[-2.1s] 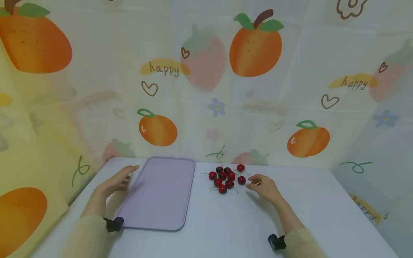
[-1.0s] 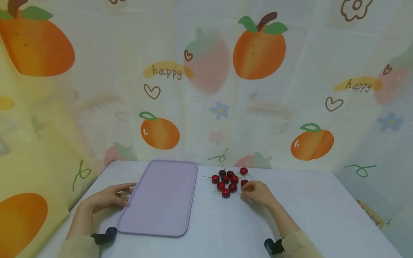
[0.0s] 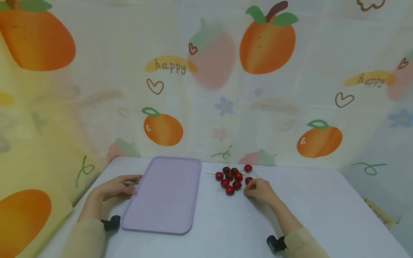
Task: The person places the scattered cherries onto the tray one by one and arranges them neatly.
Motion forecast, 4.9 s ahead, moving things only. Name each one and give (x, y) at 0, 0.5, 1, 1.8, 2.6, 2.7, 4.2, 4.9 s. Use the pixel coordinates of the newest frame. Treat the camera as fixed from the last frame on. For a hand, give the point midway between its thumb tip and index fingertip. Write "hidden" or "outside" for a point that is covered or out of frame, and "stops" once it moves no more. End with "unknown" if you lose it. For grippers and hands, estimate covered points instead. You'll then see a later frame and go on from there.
red cherry with stem: (237, 185) (237, 180) (225, 173) (185, 167) (164, 166) (164, 167) (164, 174) (164, 176)
right hand: (241, 192) (241, 188) (228, 180) (190, 170) (170, 168) (170, 169) (170, 173) (190, 152)

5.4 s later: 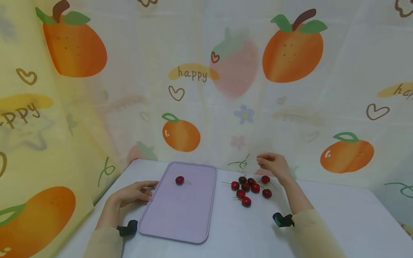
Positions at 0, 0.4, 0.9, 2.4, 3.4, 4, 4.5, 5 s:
red cherry with stem: (265, 180) (265, 180) (265, 180) (265, 180) (266, 180) (267, 180) (265, 176) (255, 176)
right hand: (253, 157) (272, 168) (272, 179) (270, 187) (271, 186) (273, 184) (270, 181) (261, 179)

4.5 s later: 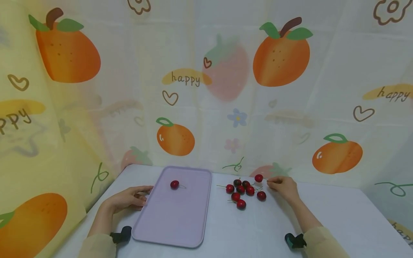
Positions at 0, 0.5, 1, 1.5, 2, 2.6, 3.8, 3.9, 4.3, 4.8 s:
red cherry with stem: (259, 178) (249, 178) (239, 175) (224, 177) (206, 179) (189, 183) (168, 187) (166, 187) (168, 190) (170, 192)
right hand: (264, 183) (255, 181) (245, 178) (230, 179) (212, 181) (196, 184) (175, 189) (173, 190) (174, 192) (176, 194)

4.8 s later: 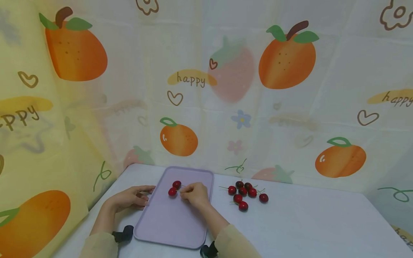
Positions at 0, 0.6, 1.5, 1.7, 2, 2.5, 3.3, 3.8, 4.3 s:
right hand: (178, 194) (179, 195) (181, 192) (185, 187) (198, 180) (223, 176) (255, 180) (260, 190) (258, 194)

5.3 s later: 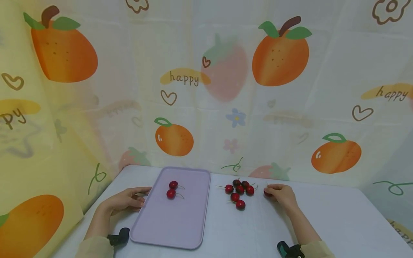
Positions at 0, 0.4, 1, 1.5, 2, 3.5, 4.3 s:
dark red cherry with stem: (268, 192) (263, 183) (245, 180) (220, 181) (199, 187) (168, 198) (167, 204)
right hand: (262, 188) (257, 179) (240, 174) (216, 177) (197, 182) (166, 196) (164, 202)

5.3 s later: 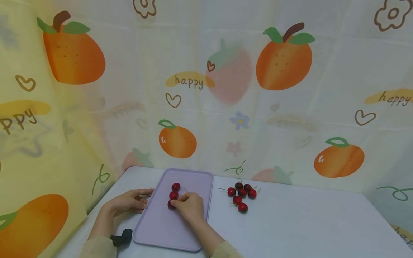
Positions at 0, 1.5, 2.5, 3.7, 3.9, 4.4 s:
right hand: (171, 201) (219, 178) (258, 180) (256, 194) stops

